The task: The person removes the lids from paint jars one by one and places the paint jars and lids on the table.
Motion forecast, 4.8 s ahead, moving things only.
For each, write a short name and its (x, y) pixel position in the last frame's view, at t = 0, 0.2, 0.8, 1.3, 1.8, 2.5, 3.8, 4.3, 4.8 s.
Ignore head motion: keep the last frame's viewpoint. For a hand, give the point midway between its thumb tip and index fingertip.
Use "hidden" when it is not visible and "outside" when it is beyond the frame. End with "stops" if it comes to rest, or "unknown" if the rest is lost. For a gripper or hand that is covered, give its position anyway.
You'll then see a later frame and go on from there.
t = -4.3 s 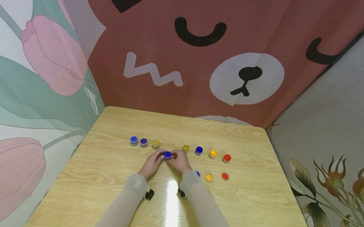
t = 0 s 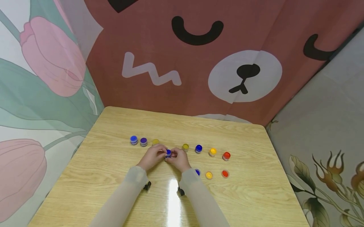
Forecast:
dark blue paint jar: (168, 154) (168, 154) (169, 155) (168, 154) (168, 152) (169, 148) (169, 145) stops
dark blue jar lid: (168, 152) (168, 152) (167, 152) (164, 152) (160, 156) (165, 163) (167, 165) hidden hidden
left hand: (168, 154) (168, 155) (170, 154) (167, 152) (163, 156) (166, 164) (162, 162) (150, 148) (151, 148)
right hand: (168, 157) (168, 157) (168, 156) (168, 156) (169, 154) (172, 148) (172, 150) (161, 150) (160, 148)

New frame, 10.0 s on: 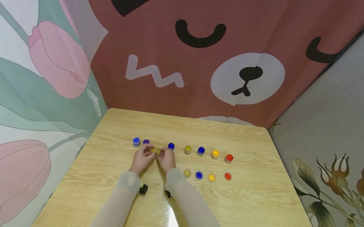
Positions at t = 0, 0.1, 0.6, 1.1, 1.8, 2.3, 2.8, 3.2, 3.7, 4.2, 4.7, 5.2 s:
olive yellow jar lid: (155, 150) (152, 151) (150, 160) (154, 167) (158, 170) (158, 170) hidden hidden hidden hidden hidden hidden
purple paint jar: (146, 143) (146, 143) (146, 143) (146, 143) (146, 143) (146, 143) (146, 143) (146, 143) (145, 148) (144, 151) stops
purple jar lid: (146, 141) (146, 141) (146, 141) (146, 141) (146, 141) (146, 141) (146, 141) (146, 141) (145, 145) (144, 148) stops
left hand: (156, 150) (155, 150) (153, 161) (157, 168) (158, 170) (154, 164) (143, 151) stops
right hand: (159, 154) (159, 154) (161, 153) (160, 152) (161, 151) (161, 153) (154, 153) (152, 151) (151, 152) (150, 154) stops

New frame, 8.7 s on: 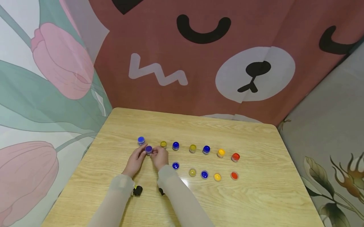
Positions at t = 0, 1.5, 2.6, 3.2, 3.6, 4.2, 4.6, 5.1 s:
purple jar lid: (149, 148) (149, 148) (149, 148) (149, 147) (143, 147) (145, 160) (148, 166) (150, 166)
left hand: (147, 148) (149, 148) (148, 149) (149, 149) (145, 147) (147, 159) (149, 167) (150, 168)

